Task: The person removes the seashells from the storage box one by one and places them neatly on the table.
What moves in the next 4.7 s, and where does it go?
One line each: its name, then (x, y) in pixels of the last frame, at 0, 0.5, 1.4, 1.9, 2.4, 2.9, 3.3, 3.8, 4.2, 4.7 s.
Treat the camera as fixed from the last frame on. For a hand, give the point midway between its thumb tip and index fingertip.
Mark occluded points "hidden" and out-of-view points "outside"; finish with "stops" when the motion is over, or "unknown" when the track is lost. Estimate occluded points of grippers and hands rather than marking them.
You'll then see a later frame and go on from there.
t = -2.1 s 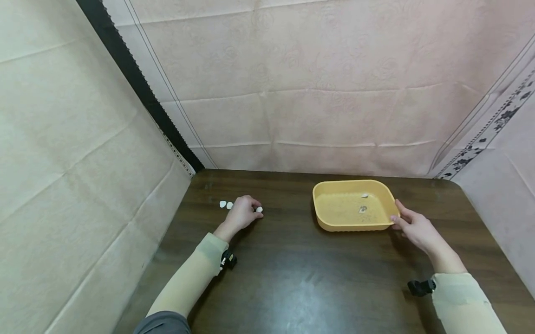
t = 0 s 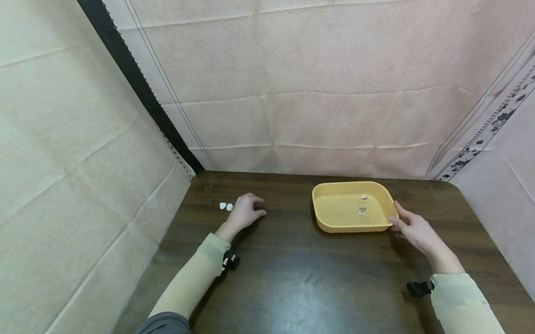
left hand: (264, 207) (311, 205) (358, 212) (361, 213) (361, 216) (361, 216) (361, 216) (357, 215) (352, 216) (350, 216)

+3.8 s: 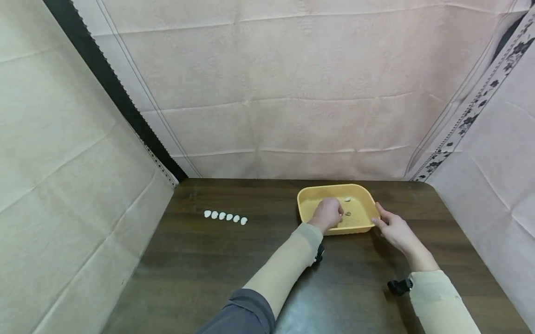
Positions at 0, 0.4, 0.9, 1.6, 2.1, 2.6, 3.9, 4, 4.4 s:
small mottled white seashell: hidden hidden hidden hidden (320, 207) (285, 211) (250, 221) stops
left hand: (341, 217) (336, 218) (334, 218) (336, 214) (322, 209) (287, 213) (252, 223) stops

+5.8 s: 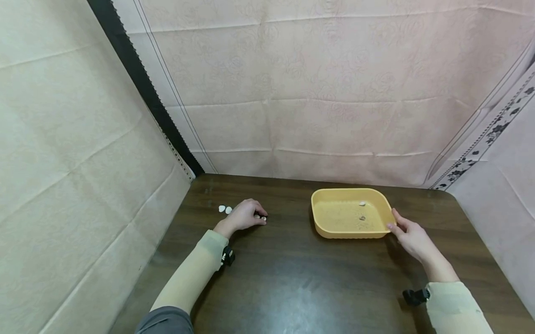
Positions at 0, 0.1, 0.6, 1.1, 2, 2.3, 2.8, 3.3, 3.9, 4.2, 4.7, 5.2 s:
left hand: (265, 220) (265, 220) (276, 214) (309, 215) (359, 221) (363, 222) (363, 216) (364, 215) (364, 217) (364, 218) stops

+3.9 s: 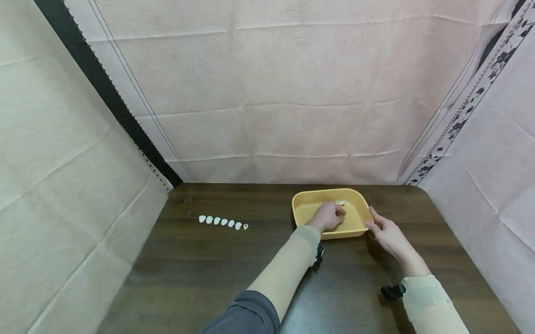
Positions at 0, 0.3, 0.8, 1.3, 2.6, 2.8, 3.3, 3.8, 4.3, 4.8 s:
small brown seashell: hidden hidden hidden hidden hidden hidden (322, 202) (298, 210) (266, 217) (254, 221)
left hand: (344, 217) (344, 217) (342, 220) (341, 221) (333, 215) (332, 211) (325, 204) (300, 210) (267, 217) (254, 222)

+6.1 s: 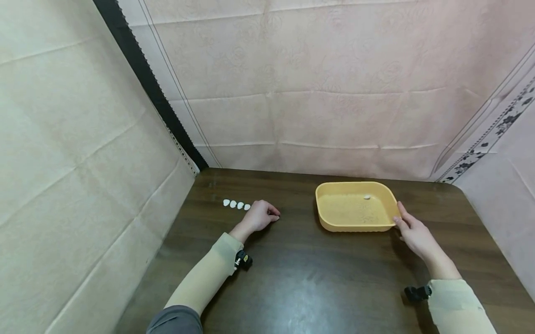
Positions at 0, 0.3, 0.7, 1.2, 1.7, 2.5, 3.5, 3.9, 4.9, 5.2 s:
left hand: (277, 217) (277, 217) (277, 216) (275, 216) (275, 214) (344, 211) (363, 199) (366, 199) (362, 206) (360, 205)

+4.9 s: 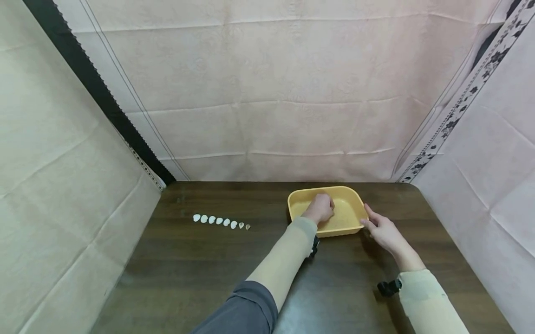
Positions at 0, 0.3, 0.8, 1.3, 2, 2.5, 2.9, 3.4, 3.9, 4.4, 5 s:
small cream seashell: hidden hidden hidden hidden (305, 201) (272, 213) (261, 219) (257, 222) (256, 222) (257, 225) (255, 227)
left hand: (332, 210) (330, 209) (331, 209) (325, 203) (308, 202) (276, 211) (264, 218) (260, 222) (260, 223) (259, 226) (258, 229)

